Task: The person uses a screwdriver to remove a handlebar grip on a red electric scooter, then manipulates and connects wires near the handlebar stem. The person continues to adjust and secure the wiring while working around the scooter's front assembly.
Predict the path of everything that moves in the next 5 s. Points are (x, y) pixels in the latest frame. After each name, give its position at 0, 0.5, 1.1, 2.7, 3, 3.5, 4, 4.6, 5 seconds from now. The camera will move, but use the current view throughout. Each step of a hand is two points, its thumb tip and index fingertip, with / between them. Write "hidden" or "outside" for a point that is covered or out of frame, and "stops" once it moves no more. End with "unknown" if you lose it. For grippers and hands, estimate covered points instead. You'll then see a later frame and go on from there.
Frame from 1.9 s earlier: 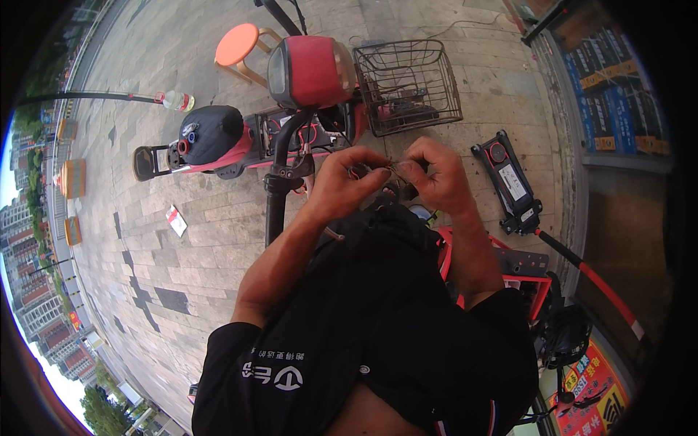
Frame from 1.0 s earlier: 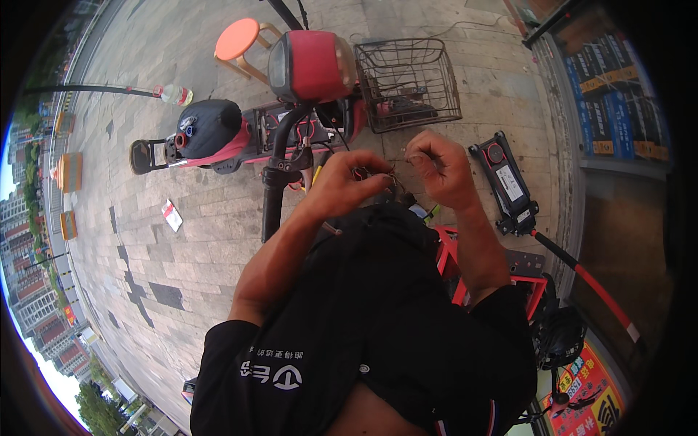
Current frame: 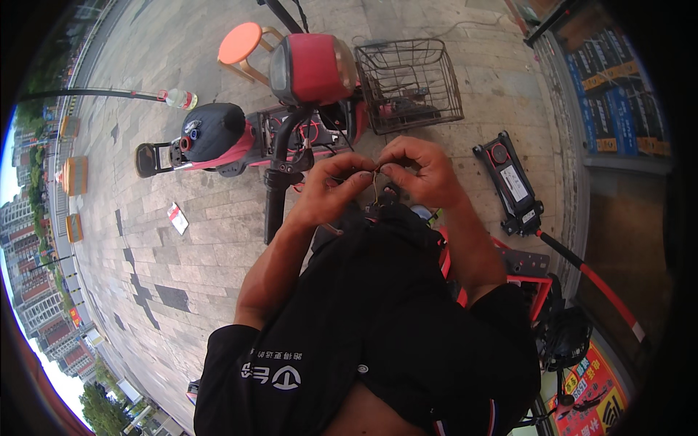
black cable with thin wires and connector: (376, 174) (367, 166) (379, 163) (371, 171) (370, 170) (374, 170) (381, 170) (389, 149) (389, 141)
left hand: (369, 177)/(373, 169) (358, 169)/(361, 159) (370, 163)/(371, 153) (358, 163)/(368, 159) (359, 163)/(366, 159) (363, 163)/(367, 159) (374, 171)/(374, 168) (365, 109)/(374, 100) (336, 67)/(336, 61)
right hand: (388, 168)/(385, 163) (374, 161)/(372, 158) (382, 173)/(382, 162) (381, 175)/(380, 164) (376, 176)/(377, 165) (377, 178)/(376, 167) (387, 178)/(390, 155) (411, 151)/(407, 138) (402, 146)/(397, 136)

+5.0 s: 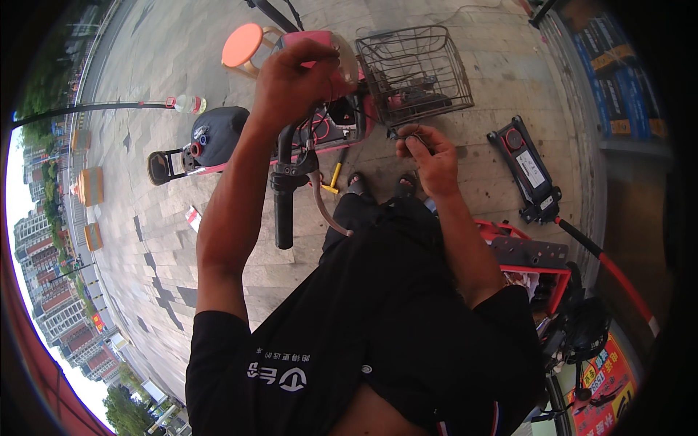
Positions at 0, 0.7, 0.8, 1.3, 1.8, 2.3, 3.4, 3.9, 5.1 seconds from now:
black cable with thin wires and connector: (396, 135) (375, 120) (357, 109) (345, 93) (342, 97) (342, 95) (348, 102) (352, 101) (348, 106)
left hand: (332, 65)/(332, 58) (332, 94)/(333, 89) (329, 95)/(331, 90) (328, 90)/(332, 86) stops
right hand: (410, 140)/(404, 130) (380, 129)/(379, 119) (360, 114)/(361, 103) (361, 83)/(345, 81) (351, 92)/(345, 88) (356, 86)/(342, 82) (366, 107)/(359, 94) (363, 110)/(362, 88) (363, 109)/(355, 97)

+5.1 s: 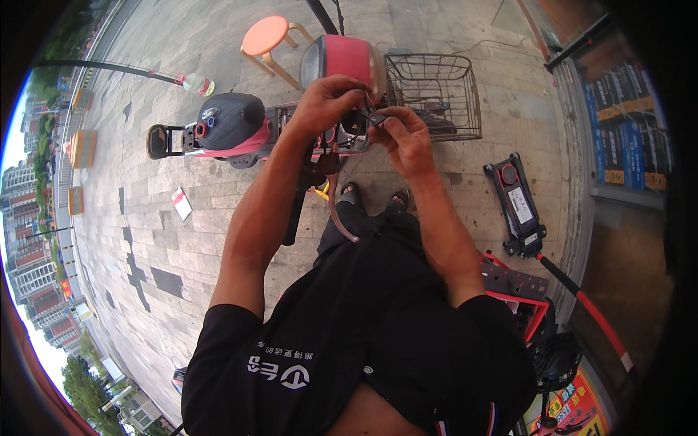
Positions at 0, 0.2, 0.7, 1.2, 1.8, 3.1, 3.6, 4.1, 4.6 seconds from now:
black cable with thin wires and connector: (375, 117) (374, 114) (375, 107) (375, 103) (376, 104) (404, 121) hidden hidden hidden
left hand: (362, 95)/(367, 91) (361, 96)/(365, 92) (361, 99)/(366, 95) (365, 102)/(368, 95) (371, 102)/(369, 100) (357, 95)/(361, 83) (381, 97)/(376, 94) (388, 100)/(382, 101) (376, 84)/(373, 65)
right hand: (389, 122)/(384, 110) (387, 122)/(385, 105) (380, 119)/(382, 107) (376, 108)/(377, 103) (377, 108)/(376, 101) (406, 119)/(407, 116) (423, 140)/(425, 137) (423, 184)/(427, 181) (415, 251)/(416, 250)

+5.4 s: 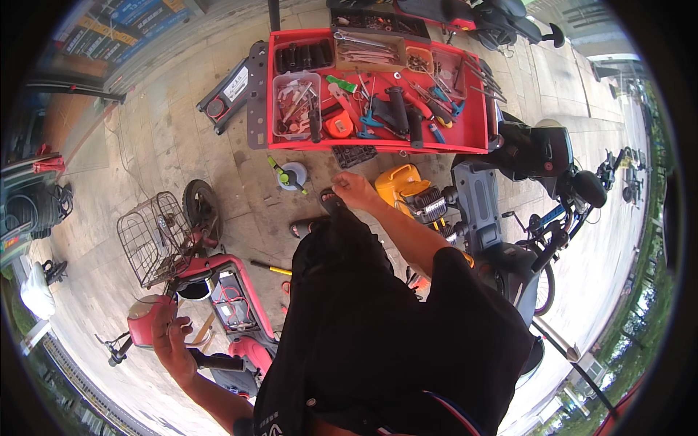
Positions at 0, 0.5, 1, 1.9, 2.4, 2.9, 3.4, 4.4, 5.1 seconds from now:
left hand: (172, 324)/(166, 306) (279, 292)/(272, 288) (272, 310)/(273, 308) (261, 295)/(263, 294) (268, 283)/(270, 282) (276, 304)/(279, 303) (266, 294)/(270, 293) (304, 287)/(310, 285) (336, 281)/(340, 277)
right hand: (335, 188)/(334, 184) (334, 189)/(335, 187) (327, 195)/(329, 193) (334, 190)/(336, 190) (370, 186)/(371, 187) (324, 187)/(326, 185) (339, 184)/(341, 181) (214, 171)/(217, 169) (216, 192)/(217, 190)

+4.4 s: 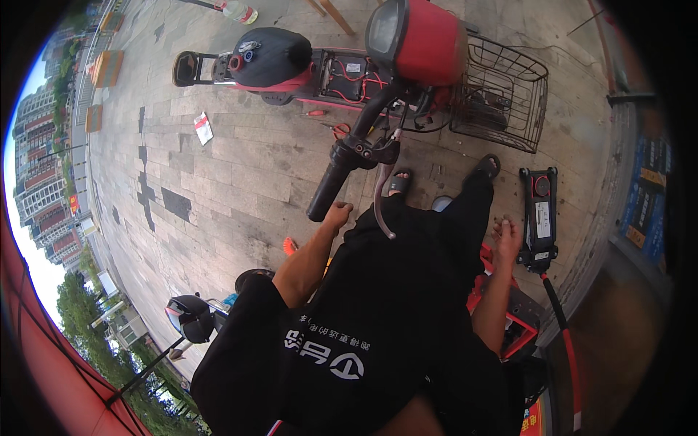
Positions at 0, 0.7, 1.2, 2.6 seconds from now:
red-handled scissors: (338, 130) (338, 130) (338, 130) (285, 172)
left hand: (351, 205)/(349, 206) (341, 233)/(342, 233) (321, 244)/(325, 244) (280, 217)/(285, 219)
right hand: (506, 222)/(505, 218) (487, 181)/(487, 179) (360, 185)/(365, 184) (289, 179)/(296, 174)

